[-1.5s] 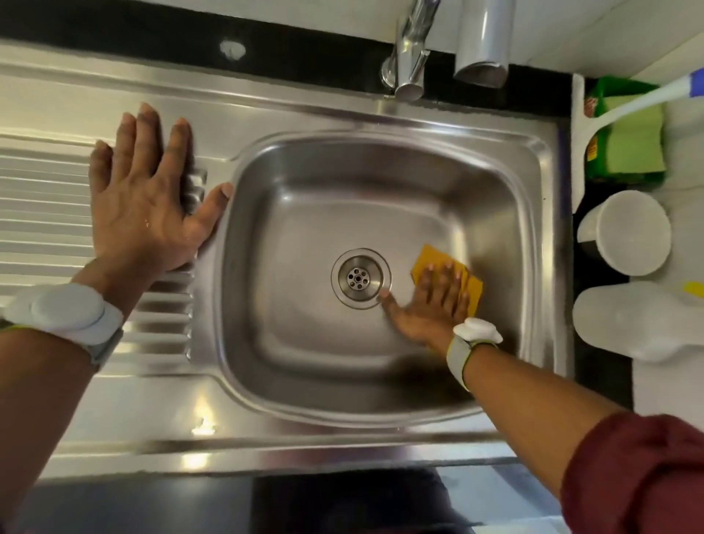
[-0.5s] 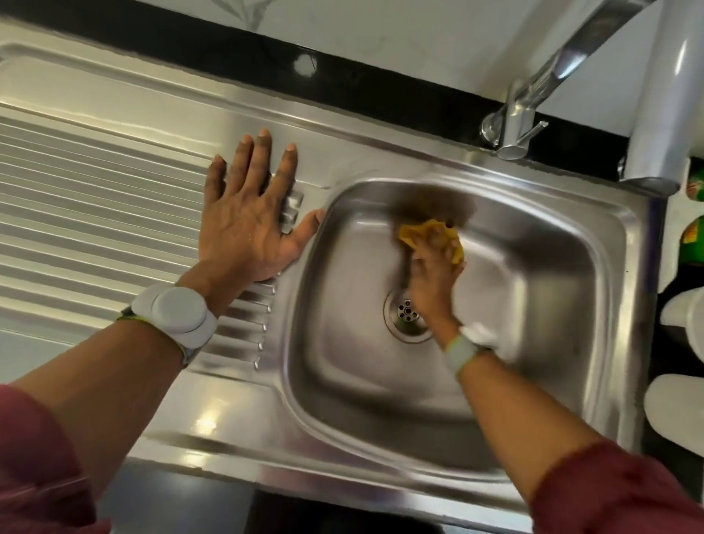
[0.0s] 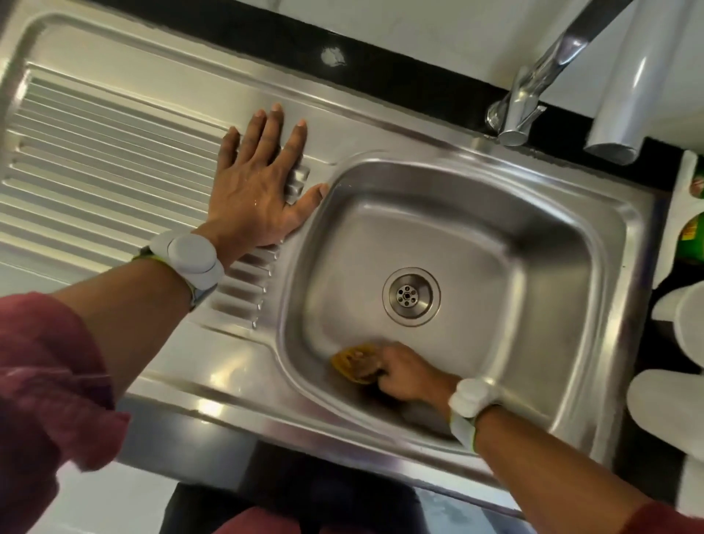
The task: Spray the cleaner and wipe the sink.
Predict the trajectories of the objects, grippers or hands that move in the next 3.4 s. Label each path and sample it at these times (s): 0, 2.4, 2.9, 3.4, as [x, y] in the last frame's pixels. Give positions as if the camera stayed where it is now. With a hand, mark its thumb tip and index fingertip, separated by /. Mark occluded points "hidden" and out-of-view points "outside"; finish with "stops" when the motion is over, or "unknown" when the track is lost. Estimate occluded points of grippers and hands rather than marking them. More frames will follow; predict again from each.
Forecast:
yellow cleaning cloth: [356, 363] hidden [458, 228] [431, 267]

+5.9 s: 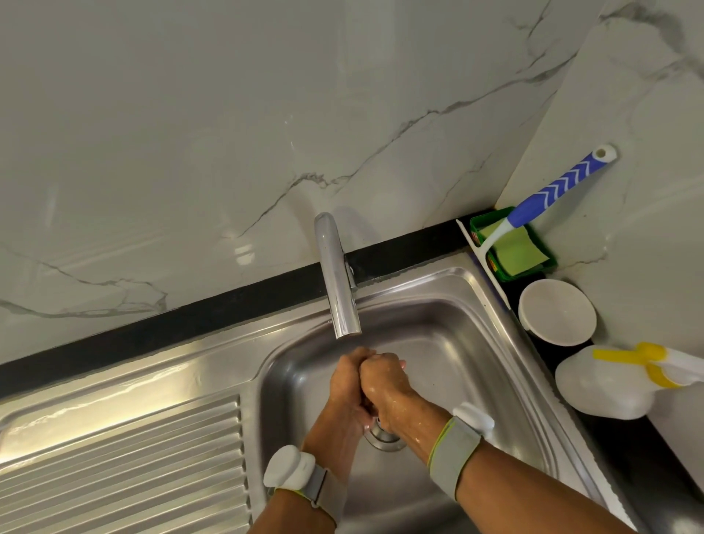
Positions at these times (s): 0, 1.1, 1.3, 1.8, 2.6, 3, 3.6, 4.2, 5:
yellow cleaning cloth: hidden [403, 446] [394, 474] outside outside outside [325, 513] [316, 516] outside
left hand: [376, 356]/[387, 365] [381, 417]/[384, 421] [350, 451]/[358, 451] outside/[313, 473] outside/[229, 472] outside/[327, 511] outside/[305, 514] [290, 509]/[277, 483] outside/[285, 518]
right hand: [364, 366]/[363, 371] [407, 457]/[397, 417] [409, 475]/[396, 448] [364, 533]/[352, 500] [305, 491]/[325, 430] [292, 523]/[284, 478] [326, 489]/[323, 447] [336, 499]/[320, 431] [385, 463]/[378, 460]

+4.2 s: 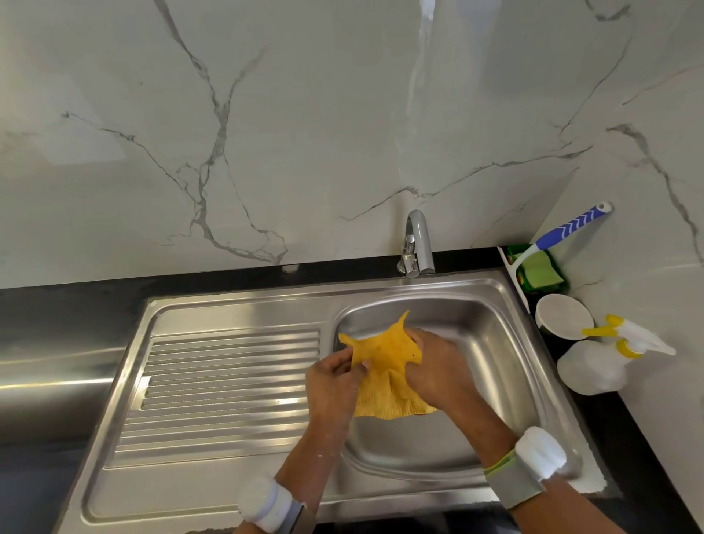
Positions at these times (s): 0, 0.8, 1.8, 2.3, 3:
yellow cleaning cloth: [386, 372] [371, 379] [465, 410] [636, 475] [655, 488]
left hand: [371, 365]/[366, 348] [362, 377]/[378, 352] [436, 368]/[429, 380] [620, 462]/[615, 434] [638, 492]/[621, 419]
right hand: [401, 362]/[396, 327] [440, 334]/[431, 344] [517, 438]/[518, 431] [673, 532]/outside outside

